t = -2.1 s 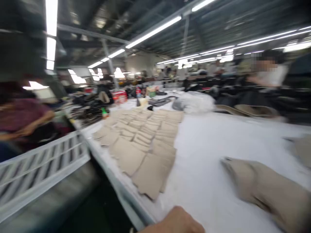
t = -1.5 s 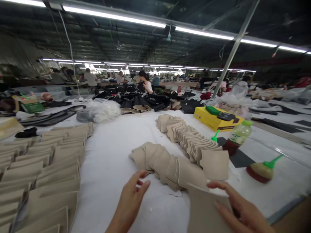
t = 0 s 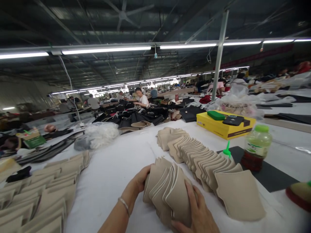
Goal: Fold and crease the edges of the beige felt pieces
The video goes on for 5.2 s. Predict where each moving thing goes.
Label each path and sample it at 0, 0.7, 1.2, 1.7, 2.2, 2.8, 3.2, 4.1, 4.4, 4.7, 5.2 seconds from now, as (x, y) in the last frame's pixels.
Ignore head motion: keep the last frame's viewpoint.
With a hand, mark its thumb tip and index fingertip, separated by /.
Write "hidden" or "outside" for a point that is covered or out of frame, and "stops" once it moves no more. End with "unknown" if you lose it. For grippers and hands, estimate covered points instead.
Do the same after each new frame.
small stack of beige felt pieces: (165, 189) (146, 156) (150, 151) (148, 150) stops
beige felt piece: (181, 197) (151, 154) (155, 153) (154, 154) stops
left hand: (158, 164)/(161, 168) (140, 132)/(140, 135) (138, 149)/(133, 149) unknown
right hand: (181, 216)/(187, 183) (146, 160)/(155, 145) (146, 164)/(152, 148) unknown

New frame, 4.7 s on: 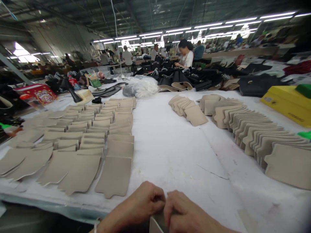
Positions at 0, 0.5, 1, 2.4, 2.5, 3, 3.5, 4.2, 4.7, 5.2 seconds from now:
beige felt piece: (158, 225) outside outside outside outside outside outside outside outside outside
left hand: (161, 205)/(160, 212) (156, 216)/(155, 227) (161, 217)/outside (160, 221)/(162, 221) (160, 218)/(160, 222) (163, 212)/(156, 224) (164, 215)/(158, 230) (172, 219)/(174, 218) (173, 210)/(170, 223) (167, 221)/(174, 218)
right hand: (163, 231)/outside (170, 210)/(172, 218) (171, 213)/(176, 222) (190, 209)/(195, 222) (183, 215)/(182, 215) (166, 209)/(172, 223) (189, 217)/outside (184, 220)/(181, 219) (180, 210)/(182, 221) (182, 216)/(175, 208)

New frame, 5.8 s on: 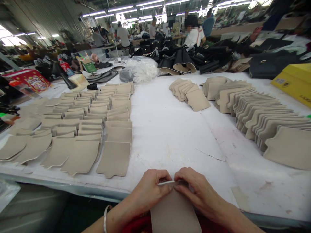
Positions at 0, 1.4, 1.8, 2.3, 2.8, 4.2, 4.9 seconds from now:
beige felt piece: (173, 211) (179, 217) (178, 218) (179, 219) (186, 221) (185, 198) (183, 170)
left hand: (171, 187)/(174, 189) (169, 196)/(173, 202) (174, 193)/(172, 204) (173, 198)/(177, 200) (176, 198)/(177, 204) (168, 170)/(167, 175) (163, 185)/(173, 179)
right hand: (179, 184)/(176, 185) (177, 189)/(176, 192) (177, 190)/(177, 197) (180, 195)/(178, 193) (182, 195)/(186, 200) (200, 173)/(202, 182) (208, 180)/(205, 178)

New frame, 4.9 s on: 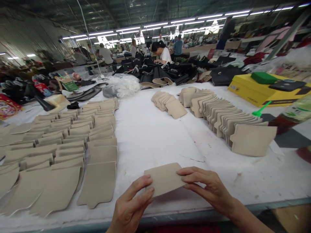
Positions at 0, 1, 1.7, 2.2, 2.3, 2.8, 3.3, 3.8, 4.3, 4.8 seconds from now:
beige felt piece: (164, 179) (168, 226) (165, 230) outside outside outside outside outside outside outside
left hand: (148, 199)/(155, 191) (163, 209)/(168, 207) (163, 208)/(166, 212) (164, 209)/(166, 218) (164, 211)/(167, 218) (164, 206)/(169, 215) (164, 205)/(163, 214) (160, 209)/(159, 214) (164, 209)/(167, 202) (153, 231)/(157, 230)
right hand: (187, 184)/(183, 183) (177, 199)/(172, 200) (168, 197)/(168, 203) (169, 200)/(169, 206) (169, 201)/(170, 209) (171, 204)/(173, 208) (165, 203)/(170, 207) (164, 207)/(168, 213) (172, 202)/(170, 208) (171, 211)/(168, 221)

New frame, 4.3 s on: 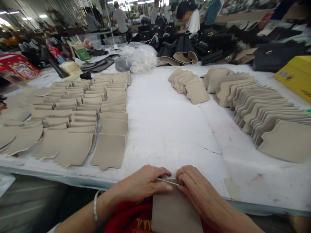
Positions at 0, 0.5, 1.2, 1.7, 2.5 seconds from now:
beige felt piece: (175, 210) (166, 217) (171, 230) (175, 228) (175, 222)
left hand: (172, 188)/(175, 182) (159, 204)/(163, 204) (173, 209)/(165, 217) (174, 208)/(168, 218) (175, 205)/(166, 210)
right hand: (179, 184)/(177, 188) (178, 191)/(174, 199) (182, 202)/(181, 214) (183, 208)/(187, 216) (189, 201)/(194, 214)

